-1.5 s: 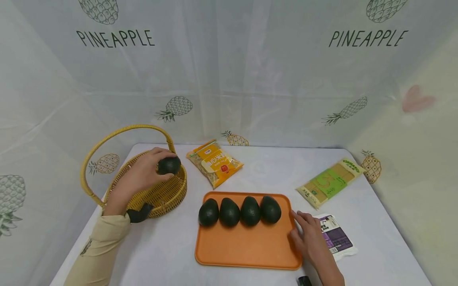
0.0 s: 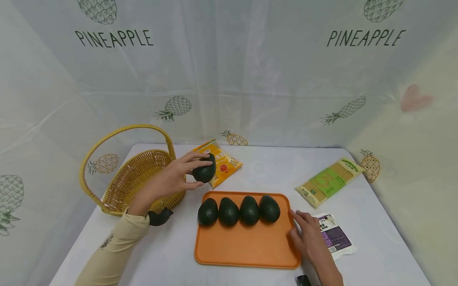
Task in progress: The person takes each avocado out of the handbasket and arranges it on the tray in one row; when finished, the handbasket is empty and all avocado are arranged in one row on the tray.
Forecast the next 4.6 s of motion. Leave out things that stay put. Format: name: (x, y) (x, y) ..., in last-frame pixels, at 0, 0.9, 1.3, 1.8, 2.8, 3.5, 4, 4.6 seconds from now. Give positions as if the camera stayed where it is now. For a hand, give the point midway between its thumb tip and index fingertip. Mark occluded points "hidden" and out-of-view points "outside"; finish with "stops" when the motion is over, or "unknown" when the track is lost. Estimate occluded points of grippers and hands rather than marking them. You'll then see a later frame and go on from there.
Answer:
dark green avocado: (204, 169) (228, 181) (237, 186) (246, 190) (261, 196) (283, 198) (290, 201) (291, 206)
left hand: (206, 176) (231, 190) (241, 194) (250, 199) (270, 206) (292, 209) (299, 213) (301, 216)
right hand: (294, 222) (295, 222) (294, 222) (295, 222) (295, 222) (298, 228) (298, 241) (300, 248)

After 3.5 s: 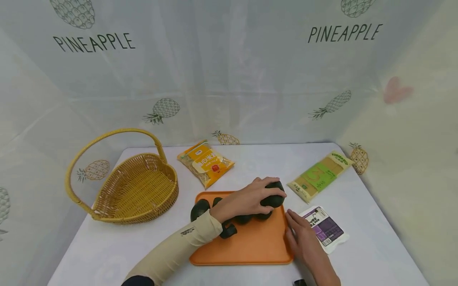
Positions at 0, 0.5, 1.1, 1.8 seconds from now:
dark green avocado: (273, 195) (280, 198) (282, 202) (282, 204)
left hand: (282, 205) (289, 209) (291, 212) (292, 214)
right hand: (289, 224) (290, 236) (292, 243) (289, 234)

